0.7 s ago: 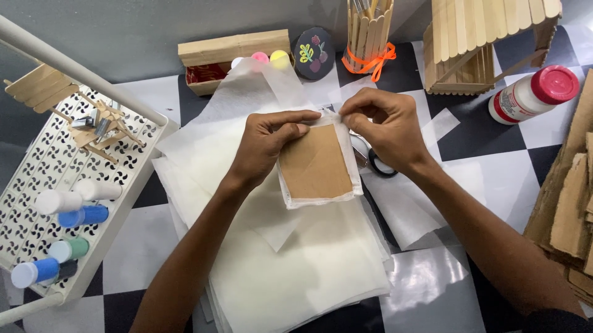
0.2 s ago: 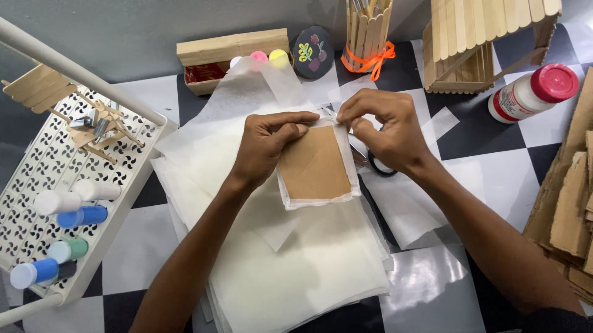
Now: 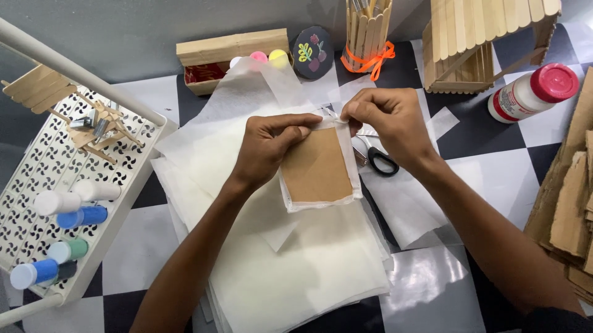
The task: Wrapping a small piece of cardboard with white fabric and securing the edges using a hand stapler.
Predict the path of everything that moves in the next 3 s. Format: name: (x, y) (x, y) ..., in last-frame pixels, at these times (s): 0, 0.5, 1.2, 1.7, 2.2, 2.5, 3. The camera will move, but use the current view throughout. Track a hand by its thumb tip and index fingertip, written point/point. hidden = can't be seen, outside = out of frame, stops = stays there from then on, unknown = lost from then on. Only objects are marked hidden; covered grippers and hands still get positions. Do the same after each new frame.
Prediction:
small cardboard piece wrapped in white fabric: (319, 165) (318, 169) (315, 166) (311, 156) (312, 149) (308, 152) (302, 116)
left hand: (306, 130)/(321, 116) (308, 136)/(322, 124) (304, 130)/(320, 117) (300, 106)/(319, 108) (303, 110)/(313, 110) (302, 116)/(308, 109) (325, 129)/(335, 151)
right hand: (354, 108)/(347, 124) (348, 105)/(339, 121) (336, 120)/(333, 124) (338, 112)/(332, 114) (341, 106)/(337, 108) (339, 110)/(334, 112) (348, 120)/(346, 116)

